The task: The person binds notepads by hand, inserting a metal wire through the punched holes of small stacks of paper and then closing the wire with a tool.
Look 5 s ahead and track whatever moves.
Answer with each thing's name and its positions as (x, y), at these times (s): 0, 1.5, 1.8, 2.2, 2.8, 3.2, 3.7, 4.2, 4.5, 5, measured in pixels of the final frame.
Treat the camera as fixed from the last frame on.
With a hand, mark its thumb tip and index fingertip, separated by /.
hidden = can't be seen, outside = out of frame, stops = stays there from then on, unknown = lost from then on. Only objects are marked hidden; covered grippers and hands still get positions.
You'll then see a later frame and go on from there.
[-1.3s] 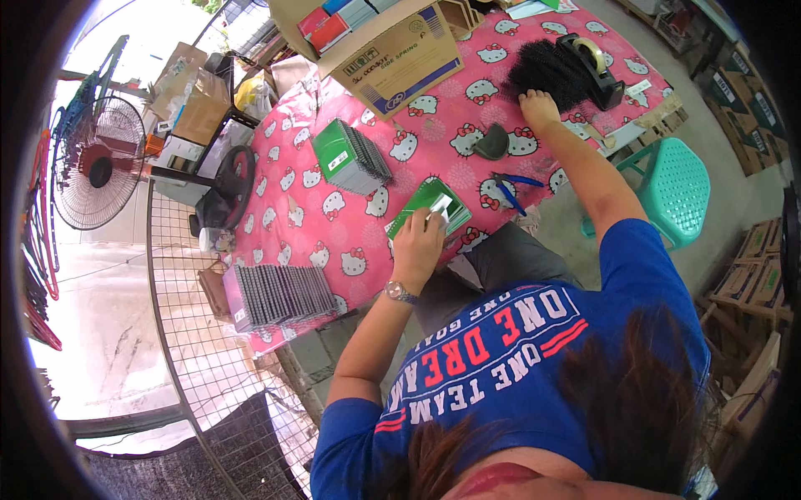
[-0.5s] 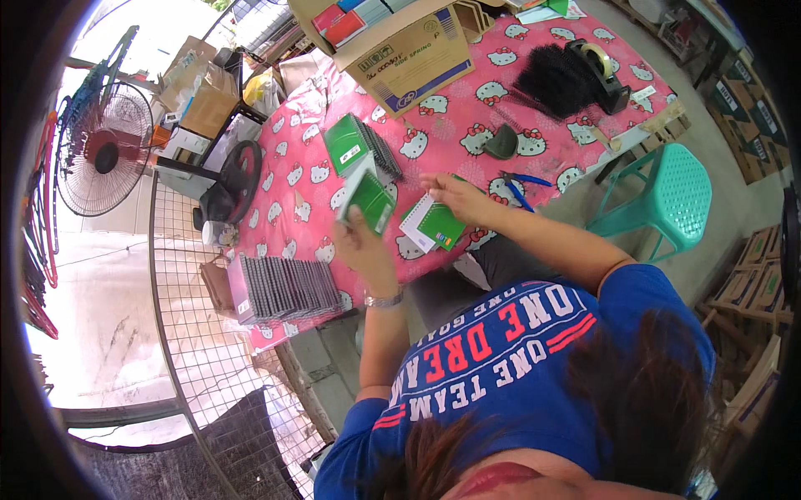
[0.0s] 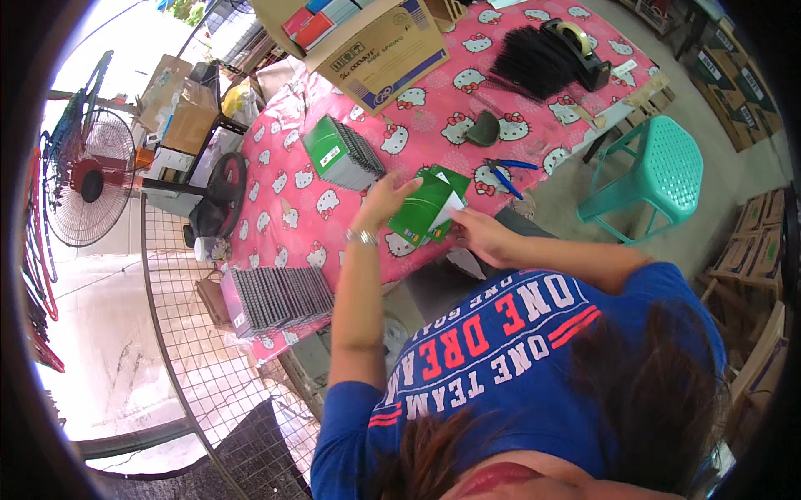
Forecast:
green notepad: (419, 210) (394, 211) (390, 221) (413, 212) (398, 200) (397, 202) (389, 213) (390, 220) (390, 218) (396, 204)
black binding wire: hidden hidden hidden hidden (493, 87) (469, 120) (424, 184) (417, 199) (416, 199) (410, 191)
left hand: (409, 171)/(391, 164) (390, 199)/(390, 188) (373, 222)/(385, 207) (450, 241)/(439, 222) (408, 211)/(403, 201) (410, 204)/(402, 195) (418, 206)/(408, 189) (427, 201)/(413, 198) (426, 201)/(414, 199) (411, 207)/(371, 179)
right hand: (450, 210)/(441, 216) (444, 245)/(449, 219) (421, 237)/(433, 207) (429, 203)/(430, 167) (493, 100)/(496, 94) (491, 135)/(480, 124) (431, 190)/(420, 171) (437, 193)/(422, 183) (431, 196)/(420, 190) (421, 195)/(418, 184)

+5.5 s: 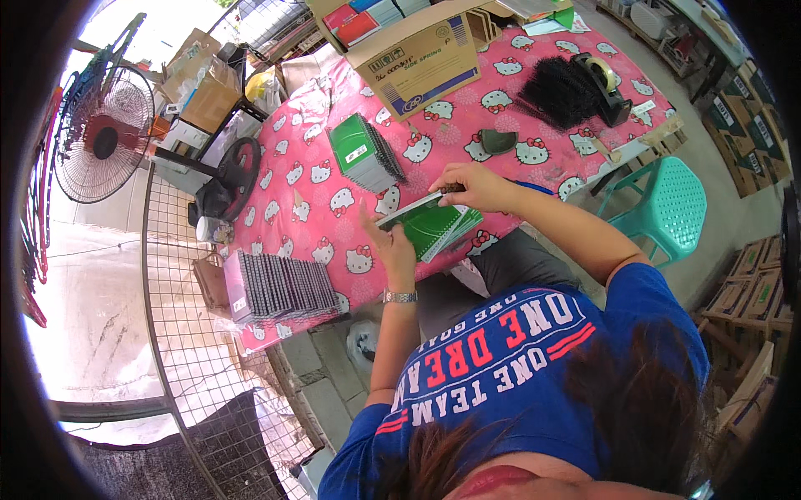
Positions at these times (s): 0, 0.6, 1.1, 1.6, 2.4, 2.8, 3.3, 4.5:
green notepad: (413, 214) (420, 216) (415, 218) (413, 221) (418, 213) (413, 219) (436, 211) (438, 209)
dark green closing tool: (498, 141) (498, 141) (498, 141) (489, 136) (499, 140) (481, 140) (456, 184) (438, 181)
black binding wire: (423, 200) (424, 205) hidden hidden hidden hidden (440, 205) (437, 203)
left hand: (397, 224)/(357, 202) (414, 225)/(398, 209) (439, 210)/(435, 192) (442, 219)/(436, 207) (447, 210)/(440, 197) (446, 217)/(437, 203) (438, 215)/(425, 201) (427, 213)/(416, 198)
right hand: (444, 205)/(432, 193) (456, 202)/(437, 194) (457, 209)/(447, 194) (469, 145)/(479, 136) (461, 206)/(457, 197) (469, 149)/(479, 141) (472, 187)/(448, 184) (452, 182)/(427, 178)

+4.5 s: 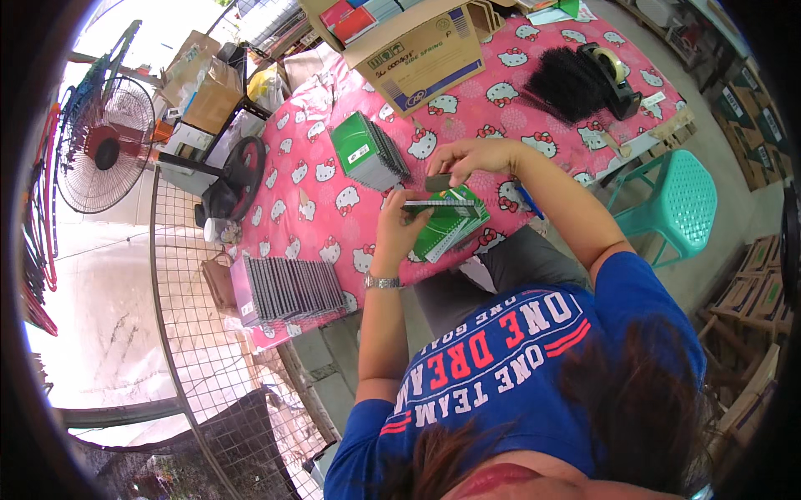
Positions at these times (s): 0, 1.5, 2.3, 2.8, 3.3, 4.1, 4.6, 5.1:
green notepad: (441, 210) (439, 192) (431, 195) (400, 204) (366, 256) stops
green notepad: (448, 229) (448, 229) (448, 229) (448, 229) (454, 207) (425, 221) (419, 220) (426, 217)
dark green closing tool: (439, 182) (491, 157) stops
blue-handled pliers: (527, 199) (527, 199) (418, 241) (448, 214) (526, 192) stops
black binding wire: (441, 203) (431, 180) (421, 184) hidden hidden hidden hidden hidden
black binding wire: hidden hidden hidden hidden (532, 99) hidden hidden (442, 200)
left hand: (430, 214)/(419, 199) (414, 202)/(409, 197) (407, 216)/(401, 207) (376, 233)/(375, 228) (435, 227)/(419, 211) (433, 209)/(426, 198) (446, 198)/(432, 202) (456, 206)/(442, 202)
right hand: (454, 183)/(429, 179) (489, 172)/(479, 146) (438, 243)/(423, 215) (453, 223)/(444, 205) (530, 119)/(533, 110) (494, 169)/(492, 154) (473, 176)/(465, 165) (468, 196)/(456, 189)

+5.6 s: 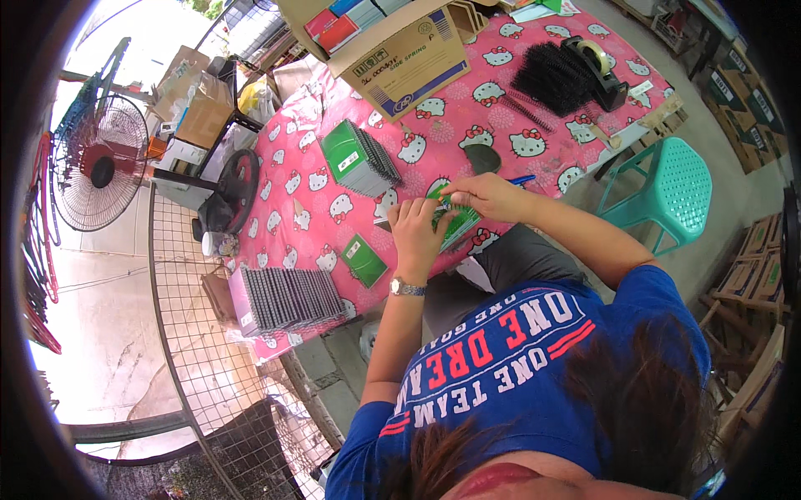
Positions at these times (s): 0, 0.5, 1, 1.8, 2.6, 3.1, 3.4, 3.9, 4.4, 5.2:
green notepad: (416, 217) (413, 222) (432, 218) (439, 216) (433, 206) (430, 211) (427, 211) (428, 211) (429, 199) (421, 196)
dark green closing tool: (482, 157) (473, 159) (448, 182) (446, 181) (455, 146) (466, 153) stops
blue-handled pliers: (521, 181) (521, 181) (521, 181) (521, 181) (521, 181) (521, 181) (513, 189) (504, 198) (499, 203) (421, 251)
black binding wire: (438, 206) (439, 208) (441, 210) (443, 208) (432, 196) (418, 205) (414, 207) (413, 212) (424, 193) (414, 192)
left hand: (452, 212)/(437, 204) (442, 219)/(437, 206) (449, 218)/(429, 207) (447, 217)/(427, 203) (423, 211)/(413, 205) (415, 212)/(409, 208) (417, 215)/(410, 213) (413, 214)/(396, 203) (409, 210)/(405, 211) (405, 226)/(401, 216)
right hand: (457, 209)/(447, 195) (474, 177)/(461, 163) (462, 187)/(438, 190) (458, 196)/(435, 193) (452, 161)/(454, 144) (428, 212)/(424, 194) (419, 208)/(415, 194) (433, 219)/(428, 203) (510, 206)/(503, 181) (433, 241)/(427, 236)

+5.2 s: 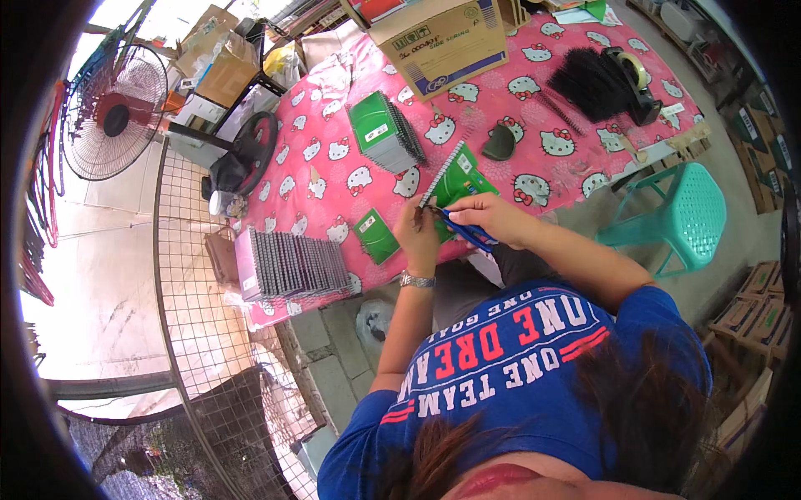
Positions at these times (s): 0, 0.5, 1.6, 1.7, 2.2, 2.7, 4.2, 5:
green notepad: (451, 177) (378, 242) (380, 232) stops
green notepad: (474, 210) (474, 210) (443, 201) (444, 200) (440, 197) (444, 196) (459, 200) (458, 199)
dark green closing tool: (498, 142) (498, 142) (498, 142) (498, 142) (498, 142) (498, 142) (475, 177) (460, 179)
blue-handled pliers: (463, 229) (556, 184) stops
black binding wire: (561, 112) (561, 112) hidden hidden (472, 183) (473, 186) (467, 192) (461, 189)
left hand: (427, 206)/(425, 195) (363, 212)/(359, 208) (462, 200)/(460, 189) (466, 198)/(462, 188) (463, 196)/(460, 186) (468, 196)/(465, 182) (473, 205)/(454, 186) (445, 200)/(434, 183)
right hand: (456, 225)/(449, 219) (530, 158)/(531, 136) (526, 152)/(519, 139) (528, 158)/(522, 149) (492, 184)/(479, 177) (488, 186)/(471, 173) (494, 180)/(469, 174) (475, 174)/(452, 172)

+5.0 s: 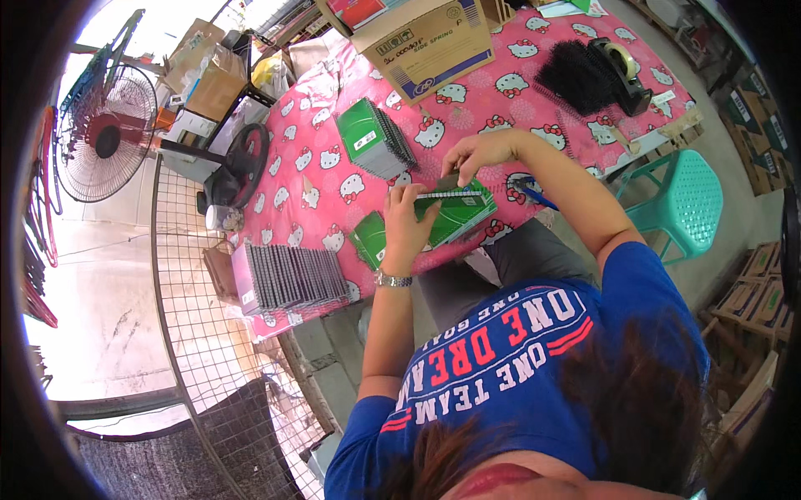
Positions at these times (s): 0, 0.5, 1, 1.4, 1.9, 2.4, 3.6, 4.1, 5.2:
green notepad: (447, 203) (446, 203) (444, 183) (442, 188) (438, 183) (375, 241) stops
green notepad: (463, 217) (463, 217) (463, 217) (463, 217) (463, 217) (463, 217) (423, 214) (423, 220) (466, 197)
dark green closing tool: (448, 182) (444, 164) (491, 133) (491, 133) (491, 133) (491, 133) (491, 133) (491, 133) (477, 179)
blue-handled pliers: (534, 192) (534, 192) (531, 189) (456, 208) (442, 236) (521, 189) stops
black binding wire: (448, 194) (446, 193) (437, 175) (438, 176) (430, 176) hidden hidden hidden hidden
black binding wire: (564, 135) (564, 135) (564, 135) (564, 135) (564, 135) (564, 135) (454, 199) (456, 202) (461, 197)
left hand: (435, 204)/(422, 188) (434, 204)/(424, 192) (418, 196)/(411, 189) (420, 198)/(414, 190) (416, 208)/(413, 198) (374, 263)/(366, 269) (462, 197)/(446, 197) (461, 203)/(449, 197) (457, 209)/(441, 198)
right hand: (462, 177)/(440, 176) (460, 168)/(435, 175) (527, 193)/(525, 160) (470, 218)/(462, 183) (439, 226)/(432, 216) (523, 167)/(529, 150) (480, 196)/(468, 188) (473, 200)/(463, 192) (493, 170)/(462, 175)

